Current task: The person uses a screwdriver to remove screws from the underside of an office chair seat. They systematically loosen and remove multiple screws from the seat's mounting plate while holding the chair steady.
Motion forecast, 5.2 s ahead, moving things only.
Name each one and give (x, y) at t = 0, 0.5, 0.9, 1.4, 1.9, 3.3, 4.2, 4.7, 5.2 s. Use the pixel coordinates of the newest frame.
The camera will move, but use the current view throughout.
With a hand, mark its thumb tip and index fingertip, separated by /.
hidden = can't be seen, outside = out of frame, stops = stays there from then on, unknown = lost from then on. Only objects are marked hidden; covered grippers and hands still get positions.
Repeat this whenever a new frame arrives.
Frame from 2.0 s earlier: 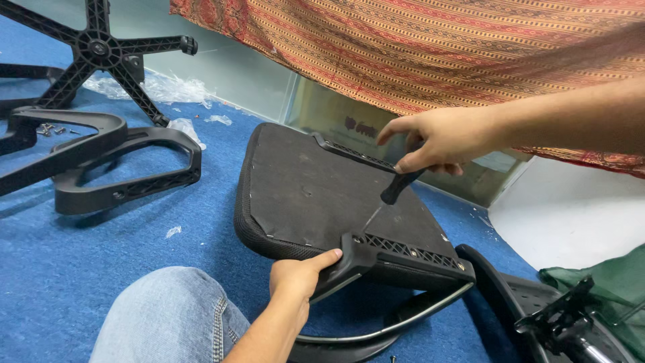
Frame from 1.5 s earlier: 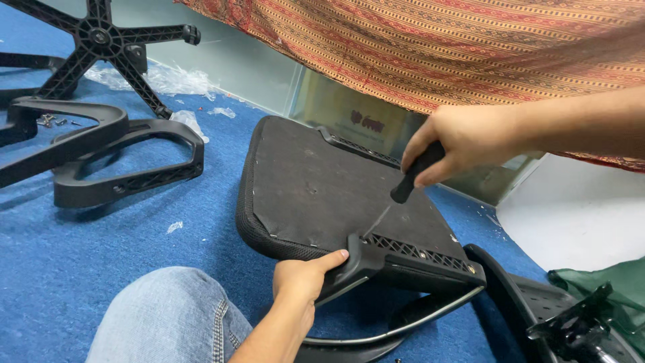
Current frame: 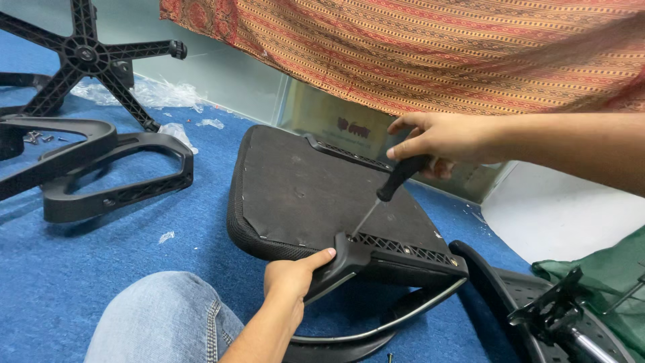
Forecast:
black-handled screwdriver: (389, 188) (392, 188) (381, 184) (398, 193) (398, 190) (377, 172) (388, 175) stops
right hand: (386, 153)/(393, 135) (402, 180)/(408, 168) (394, 172)/(376, 152) (402, 152)/(400, 159) (408, 136)/(419, 152) (420, 102)/(380, 151) (436, 102)/(406, 151) (444, 112)/(399, 132) (423, 111)/(399, 126)

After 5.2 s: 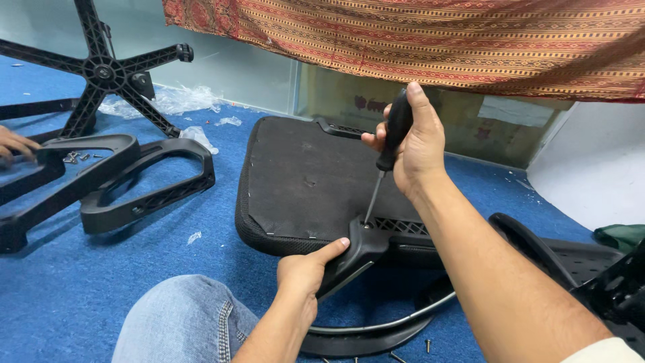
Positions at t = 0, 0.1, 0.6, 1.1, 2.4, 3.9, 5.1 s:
black-handled screwdriver: (387, 157) (387, 157) (382, 158) (387, 157) (390, 157) (404, 160) (410, 161)
right hand: (418, 81)/(397, 103) (419, 88)/(392, 106) (409, 84)/(384, 109) (419, 85)/(388, 118) (411, 89)/(392, 109) (451, 89)/(432, 105) (433, 95)/(436, 110)

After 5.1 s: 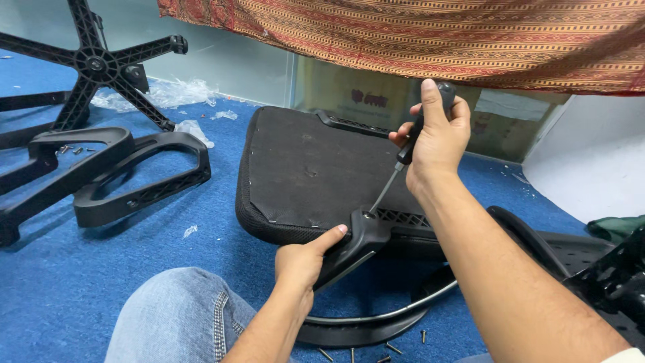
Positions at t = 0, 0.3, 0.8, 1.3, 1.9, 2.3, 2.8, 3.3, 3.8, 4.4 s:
black-handled screwdriver: (407, 152) (410, 153) (394, 150) (407, 154) (364, 146) (372, 145) (392, 148) (423, 164) (420, 297) (402, 283)
left hand: (343, 229)/(335, 239) (343, 230)/(334, 240) (341, 230)/(332, 237) (341, 232)/(333, 240) (340, 230)/(333, 239) (338, 229)/(332, 238) (340, 231)/(332, 240) (336, 228)/(328, 237) (315, 224)/(310, 237) (368, 299)/(355, 297)
right hand: (431, 84)/(434, 100) (426, 86)/(447, 102) (425, 72)/(401, 101) (424, 91)/(429, 109) (349, 92)/(356, 105) (407, 60)/(369, 111) (428, 72)/(401, 101) (447, 80)/(434, 106) (443, 230)/(424, 252) (434, 220)/(425, 244)

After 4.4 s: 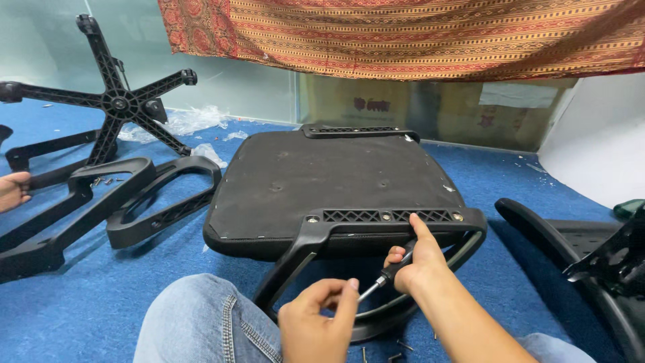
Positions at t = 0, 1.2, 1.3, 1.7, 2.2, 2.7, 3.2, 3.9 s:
black-handled screwdriver: (387, 274) (396, 222) (403, 203) (401, 158) (393, 163) (370, 158) stops
black office chair seat with armrests: (334, 197) (307, 191) stops
left hand: (352, 290)/(344, 291) (331, 213)/(331, 222) stops
right hand: (411, 212)/(407, 236) (412, 172)/(407, 177) (438, 140)/(425, 148) (443, 93)/(428, 109) (403, 102)/(411, 116) (373, 103)/(372, 122) (390, 89)/(385, 104) (385, 94)/(386, 108)

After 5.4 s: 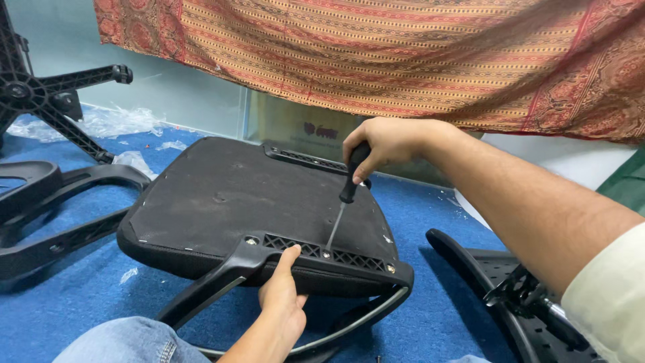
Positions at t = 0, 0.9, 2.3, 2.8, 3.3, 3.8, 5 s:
black-handled screwdriver: (349, 192) (355, 194) (358, 199) (364, 201) (355, 200) stops
right hand: (359, 183)/(353, 168) (360, 179)/(364, 177) (361, 187)/(357, 185) (364, 180)/(393, 190) (377, 197)/(351, 187) (358, 171)/(384, 185) (371, 196)/(361, 186)

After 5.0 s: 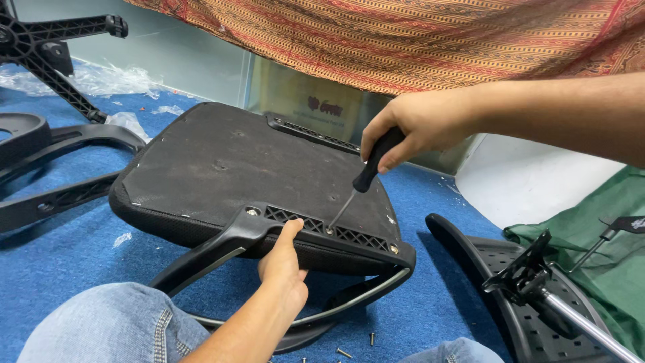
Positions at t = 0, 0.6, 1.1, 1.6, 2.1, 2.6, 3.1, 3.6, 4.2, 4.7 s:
right hand: (379, 172)/(369, 162) (360, 141)/(382, 158) (373, 169)/(366, 160) (376, 158)/(402, 168) (384, 175)/(366, 161) (367, 154)/(372, 142) (380, 169)/(350, 163) (357, 134)/(385, 146) (363, 170)/(343, 156) (374, 160)/(394, 168)

